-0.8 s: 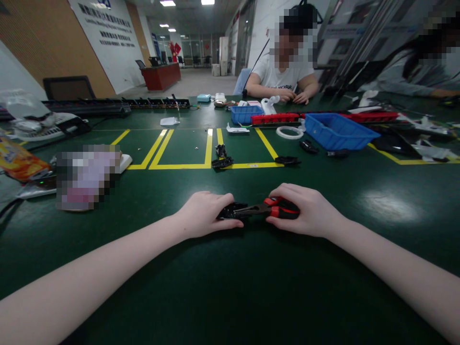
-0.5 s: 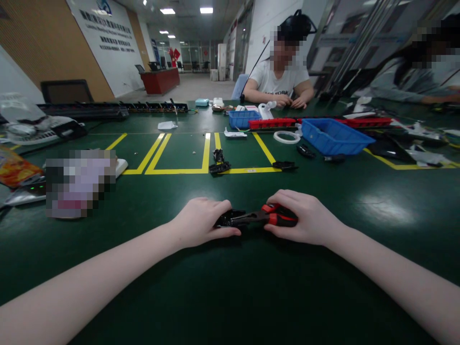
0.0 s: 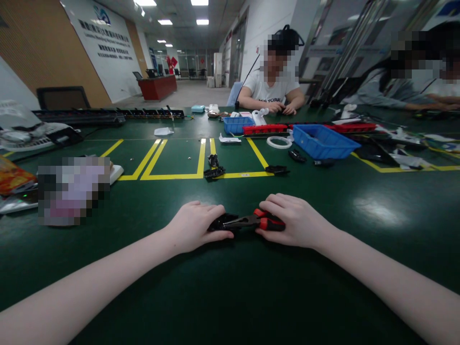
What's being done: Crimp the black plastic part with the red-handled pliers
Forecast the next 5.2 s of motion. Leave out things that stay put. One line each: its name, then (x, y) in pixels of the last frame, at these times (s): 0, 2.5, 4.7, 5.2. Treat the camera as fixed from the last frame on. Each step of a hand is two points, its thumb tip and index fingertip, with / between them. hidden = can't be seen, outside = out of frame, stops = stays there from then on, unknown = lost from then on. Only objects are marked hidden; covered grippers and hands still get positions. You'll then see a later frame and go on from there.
red-handled pliers: (259, 221) (266, 201) stops

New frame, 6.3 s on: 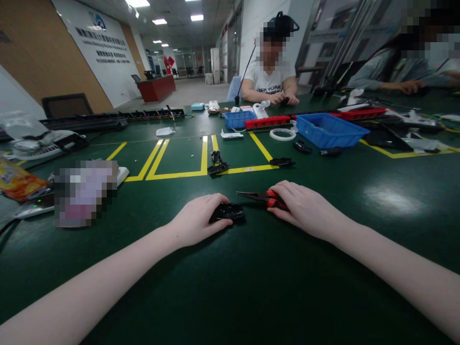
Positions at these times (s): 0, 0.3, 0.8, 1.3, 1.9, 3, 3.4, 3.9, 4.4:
red-handled pliers: (271, 199) (269, 201) (274, 207) (267, 214) (267, 214) (271, 211) (271, 212) (271, 214) (271, 216)
right hand: (270, 208)/(270, 193) (270, 210)/(266, 195) (271, 211)/(269, 200) (262, 220)/(264, 203) (262, 219)/(264, 203) (265, 214)/(267, 203) (265, 215)/(266, 204) (264, 217)/(265, 205) (264, 219)/(267, 210)

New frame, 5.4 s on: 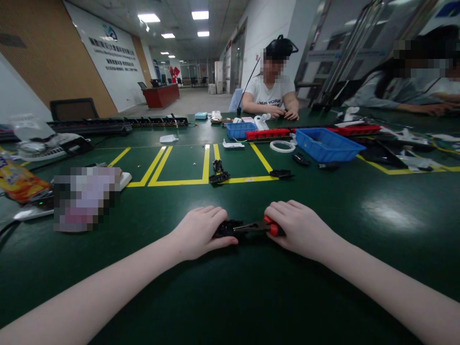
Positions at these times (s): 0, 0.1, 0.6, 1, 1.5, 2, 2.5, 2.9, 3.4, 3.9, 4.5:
right hand: (271, 228)/(268, 222) (271, 229)/(268, 223) (272, 232)/(269, 224) (271, 233)/(268, 224) (270, 234)/(268, 227) (270, 233)/(268, 228) (270, 233)/(269, 227) (264, 236)/(269, 228) (260, 232)/(267, 226) (265, 224)/(271, 224) (268, 221)/(270, 222)

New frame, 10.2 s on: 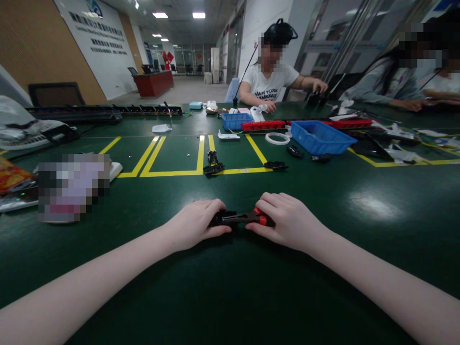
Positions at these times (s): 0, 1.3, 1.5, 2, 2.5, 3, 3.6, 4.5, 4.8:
red-handled pliers: (257, 218) (266, 204) (272, 207) (272, 207) (272, 207) (271, 208) (278, 197) (274, 203) (269, 206)
black plastic part: (221, 218) (224, 213) (227, 214) (226, 215) (220, 203) (223, 197) (225, 201) (227, 206) (226, 206)
left hand: (229, 228)/(224, 214) (223, 219)/(229, 207) (223, 220)/(228, 213) (224, 221)/(226, 215) (221, 208)/(222, 202) (226, 200)/(223, 199) (232, 208)/(222, 202) (234, 216)/(231, 200) (233, 216)/(233, 197)
right hand: (248, 225)/(258, 215) (263, 207)/(264, 180) unknown

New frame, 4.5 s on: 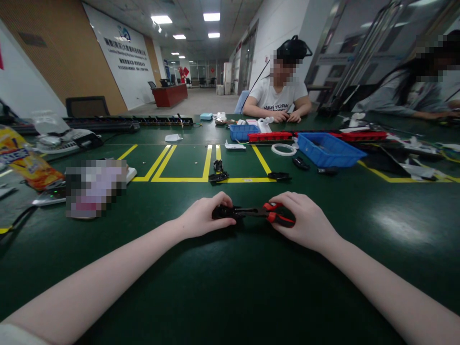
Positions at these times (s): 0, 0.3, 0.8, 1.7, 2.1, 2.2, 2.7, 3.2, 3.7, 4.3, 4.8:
left hand: (234, 223)/(231, 208) (233, 223)/(234, 205) (231, 222)/(239, 208) (232, 220)/(242, 206) stops

